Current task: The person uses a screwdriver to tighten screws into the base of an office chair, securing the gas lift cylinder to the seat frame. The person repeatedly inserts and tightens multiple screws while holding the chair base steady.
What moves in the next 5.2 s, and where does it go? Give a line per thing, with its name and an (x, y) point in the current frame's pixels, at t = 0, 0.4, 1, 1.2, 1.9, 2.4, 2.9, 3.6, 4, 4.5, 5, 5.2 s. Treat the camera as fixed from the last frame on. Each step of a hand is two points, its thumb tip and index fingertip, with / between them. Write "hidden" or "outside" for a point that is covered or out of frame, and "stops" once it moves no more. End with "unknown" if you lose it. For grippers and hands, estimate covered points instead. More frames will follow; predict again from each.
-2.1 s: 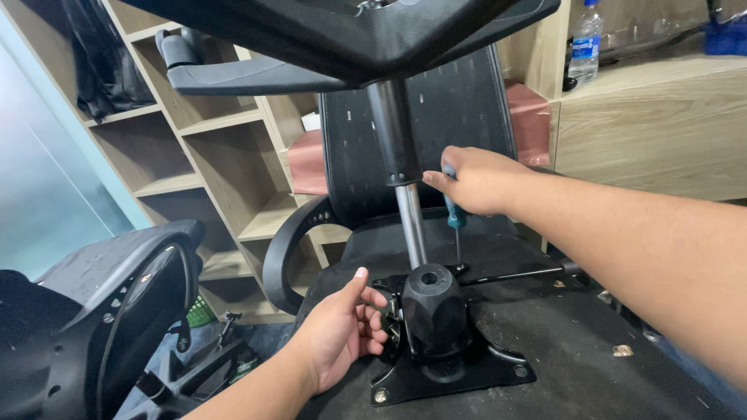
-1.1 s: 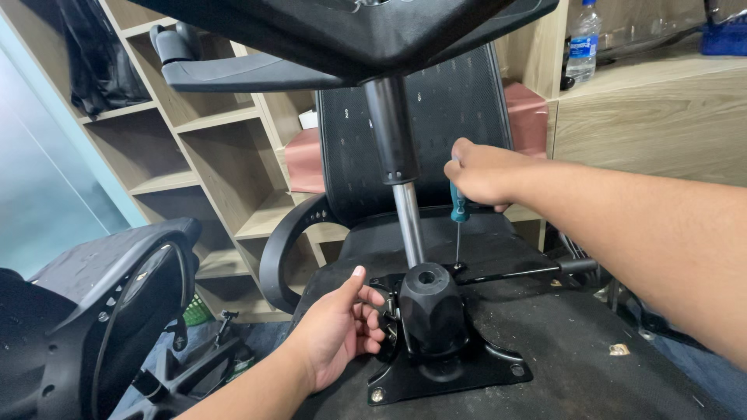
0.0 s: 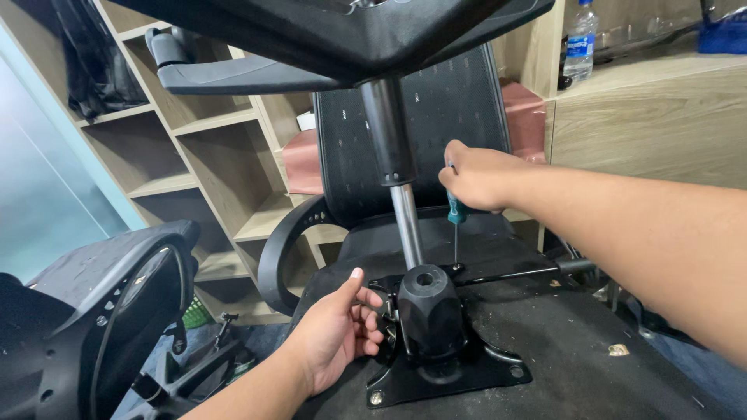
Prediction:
right hand: (443, 173)/(452, 169) (419, 182)/(433, 175) (439, 171)/(453, 162) (444, 172)/(468, 165) (423, 167)/(442, 167) (436, 168)/(453, 166) (446, 175)/(465, 171) (434, 175)/(452, 169) (438, 170)/(450, 164) (426, 184)/(445, 170) (427, 186)/(454, 165) (446, 177)/(455, 171)

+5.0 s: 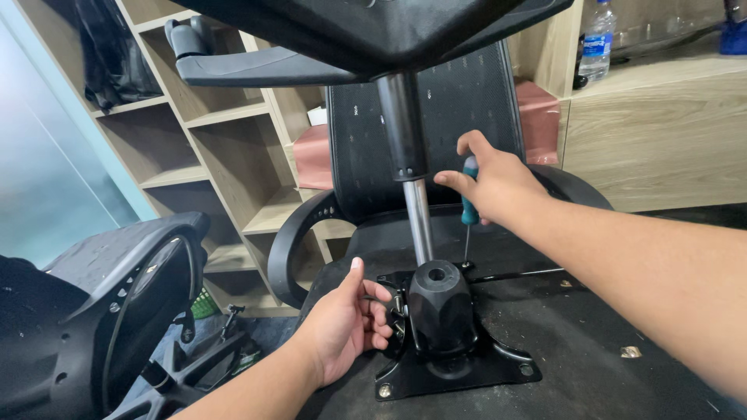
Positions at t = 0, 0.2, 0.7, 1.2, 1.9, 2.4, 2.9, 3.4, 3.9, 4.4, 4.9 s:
teal-handled screwdriver: (469, 208) (473, 210) (481, 158) (487, 131) (325, 282) (297, 294) (317, 288) (476, 162) (548, 147) (485, 208) (482, 210)
left hand: (352, 262)/(383, 299) (353, 262)/(382, 299) (393, 301)/(379, 316) (382, 308)/(367, 316) (387, 302)/(384, 306) (388, 303)/(387, 305) (391, 306)/(393, 306) (382, 320)/(369, 323) (391, 324)/(373, 339) (400, 351)/(359, 346) (399, 351)/(357, 345)
right hand: (438, 182)/(466, 162) (457, 174)/(467, 168) (498, 119)/(519, 108) (502, 92)/(553, 71) (338, 240)/(360, 219) (319, 239)/(346, 228) (344, 228)/(360, 217) (513, 113)/(530, 115) (599, 108)/(628, 103) (482, 182)/(498, 172) (478, 186)/(494, 178)

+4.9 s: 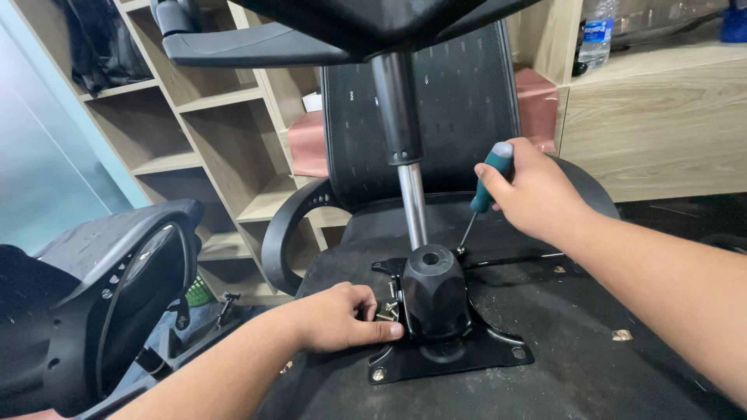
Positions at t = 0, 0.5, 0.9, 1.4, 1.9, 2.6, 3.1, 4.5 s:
teal-handled screwdriver: (483, 195) (460, 187) (460, 191) (460, 193) (463, 189) (468, 191) (462, 192) (460, 193)
right hand: (479, 170)/(496, 162) (444, 168)/(453, 146) (452, 149)/(447, 148) (429, 148)/(447, 151) (447, 150)/(462, 152) (446, 153)/(465, 154) (437, 161)/(445, 161) (448, 155)/(456, 155)

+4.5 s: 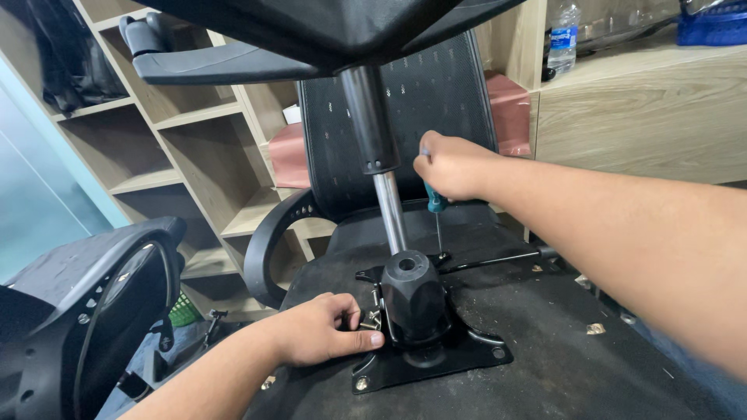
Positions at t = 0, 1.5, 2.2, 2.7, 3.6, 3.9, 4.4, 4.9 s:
right hand: (421, 163)/(430, 162) (419, 177)/(413, 156) (421, 182)/(418, 153) (425, 172)/(425, 139) (420, 161)/(434, 157) (418, 169)/(424, 155) (418, 170)/(427, 161) (417, 173)/(425, 162)

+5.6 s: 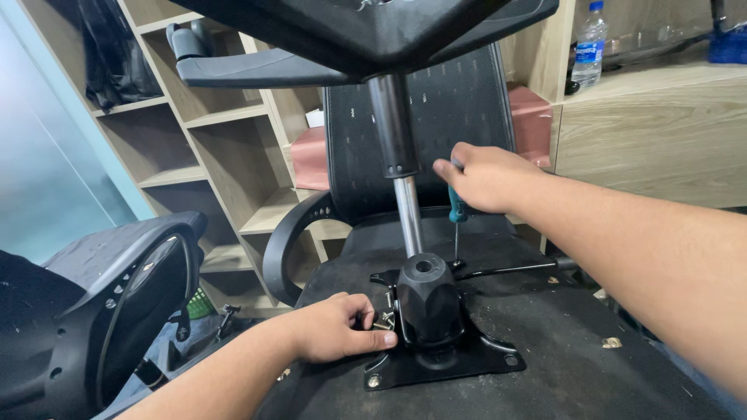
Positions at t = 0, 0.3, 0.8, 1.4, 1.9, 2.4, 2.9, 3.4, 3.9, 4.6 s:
right hand: (441, 166)/(463, 169) (442, 170)/(445, 161) (460, 166)/(455, 171) (454, 179)/(456, 163) (454, 175)/(456, 176) (454, 169)/(470, 173) (455, 167)/(462, 170) (451, 172)/(452, 165) (444, 177)/(457, 168) (450, 171)/(460, 172)

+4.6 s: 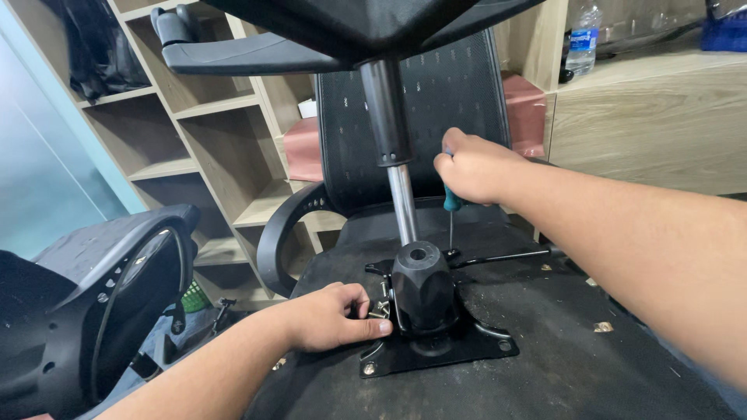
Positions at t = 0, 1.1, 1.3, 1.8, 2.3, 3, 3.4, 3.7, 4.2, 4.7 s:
teal-handled screwdriver: (452, 198) (459, 198) (458, 197) (462, 197) (495, 175) (556, 185) (583, 199) (595, 214) (615, 220) (612, 221)
left hand: (388, 331)/(352, 323) (391, 330)/(354, 322) (390, 330)/(355, 323) (391, 329)/(354, 324) (391, 329)/(354, 322) (378, 290)/(364, 317) (380, 287)/(364, 310) (384, 280)/(370, 296) (438, 274)/(435, 237) (444, 276)/(446, 234)
right hand: (445, 159)/(456, 160) (433, 169)/(457, 158) (456, 166)/(467, 157) (442, 171)/(472, 163) (504, 145)/(515, 150) (574, 128)/(572, 136) (592, 142)/(589, 157) (604, 145)/(602, 163) (603, 161)/(604, 168) (595, 164)/(601, 119)

